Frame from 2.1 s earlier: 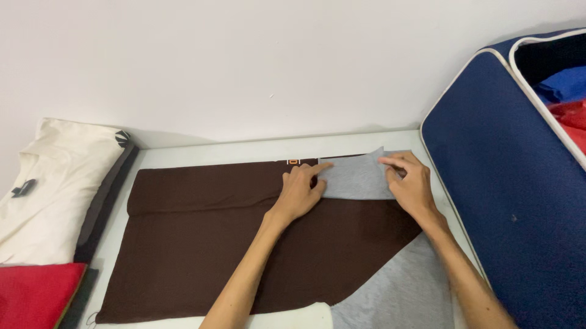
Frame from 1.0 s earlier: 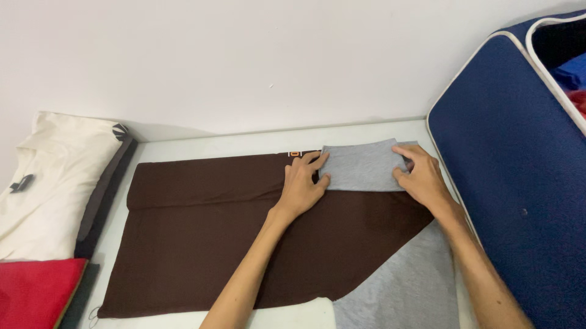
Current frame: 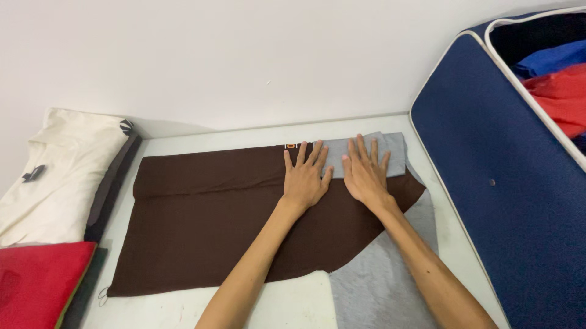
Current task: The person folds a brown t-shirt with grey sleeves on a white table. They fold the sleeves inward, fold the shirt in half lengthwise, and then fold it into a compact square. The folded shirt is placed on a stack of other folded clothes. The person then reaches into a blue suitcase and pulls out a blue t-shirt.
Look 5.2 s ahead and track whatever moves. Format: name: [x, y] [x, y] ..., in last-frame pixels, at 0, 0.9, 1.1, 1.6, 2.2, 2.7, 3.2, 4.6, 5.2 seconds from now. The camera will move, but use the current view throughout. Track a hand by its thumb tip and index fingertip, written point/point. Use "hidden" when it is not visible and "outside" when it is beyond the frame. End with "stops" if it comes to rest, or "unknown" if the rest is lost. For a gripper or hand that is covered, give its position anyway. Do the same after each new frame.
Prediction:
brown t-shirt with grey sleeves: [273, 208] [290, 208] [285, 208] [292, 192] [292, 178] [293, 176] [300, 180] [305, 223] [305, 231]
left hand: [330, 169]/[323, 146] [302, 169]/[292, 149] [210, 175]/[194, 163] [201, 164]/[183, 145] [206, 150]/[191, 134] [193, 147]/[194, 144] [212, 180]/[206, 166] [233, 245]/[228, 228] [308, 293]/[308, 275]
right hand: [343, 157]/[352, 137] [351, 172]/[359, 147] [354, 171]/[362, 149] [357, 154]/[372, 130] [357, 142]/[374, 119] [370, 134]/[382, 119] [379, 163]/[387, 143] [376, 241]/[378, 221] [365, 276]/[368, 268]

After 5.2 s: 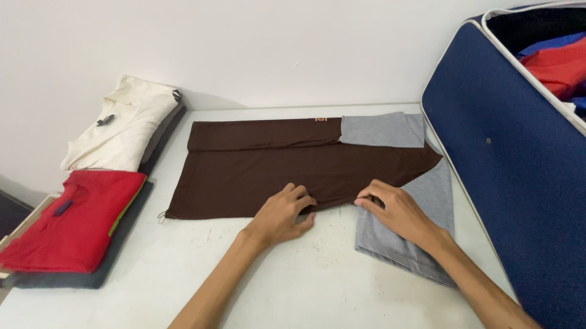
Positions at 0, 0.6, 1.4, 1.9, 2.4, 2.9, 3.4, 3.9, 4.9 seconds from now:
left hand: [310, 215]/[311, 204] [189, 200]/[196, 193] [191, 168]/[188, 161] [185, 180]/[186, 172] [189, 160]/[180, 154] [176, 163]/[174, 162] [182, 169]/[192, 169] [186, 164]/[189, 162] [187, 168]/[191, 160]
right hand: [358, 205]/[362, 203] [382, 232]/[401, 220] [397, 178]/[407, 174] [413, 203]/[417, 198] [408, 150]/[416, 153] [412, 176]/[406, 150] [421, 157]/[428, 134] [404, 137]/[408, 135] [376, 125]/[388, 132]

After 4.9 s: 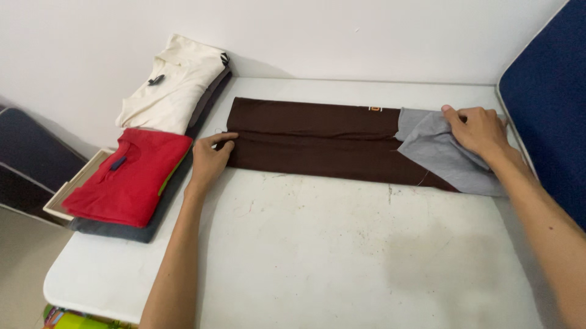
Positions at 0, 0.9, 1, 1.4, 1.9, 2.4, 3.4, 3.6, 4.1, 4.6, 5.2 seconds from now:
brown t-shirt with grey sleeves: [364, 143] [365, 143] [366, 142] [367, 143] [364, 146] [366, 145] [361, 140] [363, 140] [363, 141] [358, 143] [354, 134]
left hand: [231, 143]/[236, 134] [229, 141]/[234, 131] [230, 141]/[235, 130] [227, 141]/[231, 130] [221, 139]/[226, 131] [222, 140]/[230, 135] [216, 143]/[222, 130] [221, 141]/[222, 127] [223, 147]/[222, 130] [248, 141]/[240, 127] [246, 139]/[245, 125]
right hand: [444, 113]/[455, 122] [479, 147]/[497, 126] [481, 151]/[499, 129] [505, 129]/[497, 118] [478, 158]/[493, 124] [485, 145]/[489, 131] [497, 126]/[499, 113] [482, 139]/[490, 123] [488, 149]/[493, 125] [473, 136]/[484, 122] [355, 138]/[353, 133]

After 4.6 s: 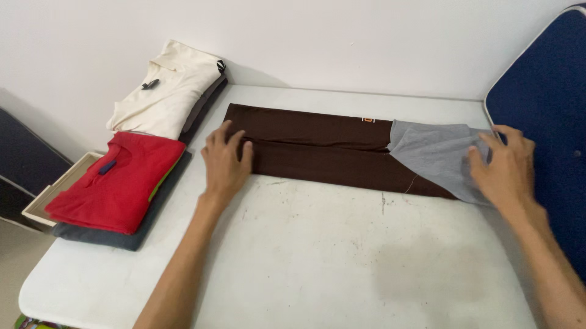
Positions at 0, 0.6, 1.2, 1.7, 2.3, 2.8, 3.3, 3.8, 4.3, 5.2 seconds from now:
brown t-shirt with grey sleeves: [359, 154] [355, 145] [358, 140] [360, 144] [357, 144] [358, 144] [361, 143] [358, 144] [357, 146] [359, 151]
left hand: [251, 147]/[243, 134] [249, 146]/[247, 131] [266, 148]/[258, 129] [247, 140]/[248, 128] [229, 130]/[228, 128] [232, 124]/[227, 127] [234, 129]/[226, 130] [230, 129]/[219, 132] [255, 124]/[236, 114] [268, 149]/[254, 127]
right hand: [469, 152]/[480, 138] [355, 149]/[354, 144] [354, 154]/[354, 148] [376, 157]/[378, 154] [378, 157]/[379, 154] [377, 156]/[379, 154] [379, 155]/[380, 152] [380, 155]/[381, 152] [367, 153]/[367, 146] [344, 168]/[339, 148]

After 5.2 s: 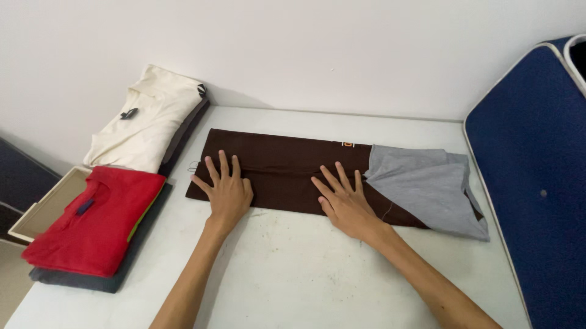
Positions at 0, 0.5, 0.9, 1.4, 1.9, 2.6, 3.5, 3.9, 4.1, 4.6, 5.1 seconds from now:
brown t-shirt with grey sleeves: [335, 179] [328, 178] [322, 173] [316, 175] stops
left hand: [245, 180]/[231, 157] [243, 175]/[231, 152] [235, 175]/[229, 152] [379, 162]/[370, 154] [392, 164]/[378, 147] [378, 150]/[373, 141] [367, 161]/[367, 132] [363, 152]/[351, 132] [361, 147]/[354, 128] [362, 153]/[354, 134] [361, 147]/[352, 134]
right hand: [320, 200]/[315, 177] [374, 193]/[388, 163] [377, 183]/[388, 154] [448, 169]/[466, 153] [449, 207]/[454, 193] [442, 220]/[441, 189] [427, 159]/[436, 152] [419, 158]/[422, 156] [423, 152]/[426, 151] [424, 155]/[427, 156] [420, 152]/[425, 151]

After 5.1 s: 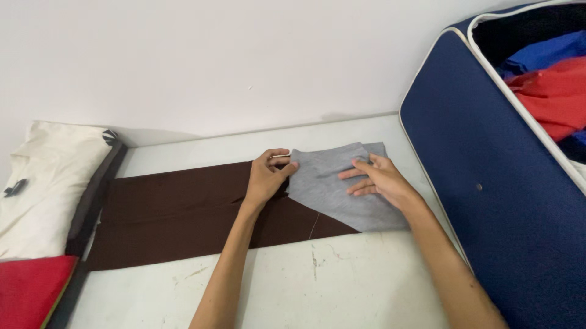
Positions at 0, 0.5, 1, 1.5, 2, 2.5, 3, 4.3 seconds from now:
left hand: [297, 166]/[287, 153] [301, 173]/[293, 162] [304, 171]/[303, 160] [311, 181]/[315, 178] [308, 204]/[316, 194] [308, 220]/[312, 213] [305, 218]/[311, 201] [312, 219]/[318, 197]
right hand: [357, 160]/[364, 155] [352, 160]/[359, 150] [356, 162]/[360, 151] [352, 166]/[356, 150] [366, 159]/[360, 162] [388, 190]/[391, 191] [382, 204]/[375, 189] [380, 193]/[376, 185]

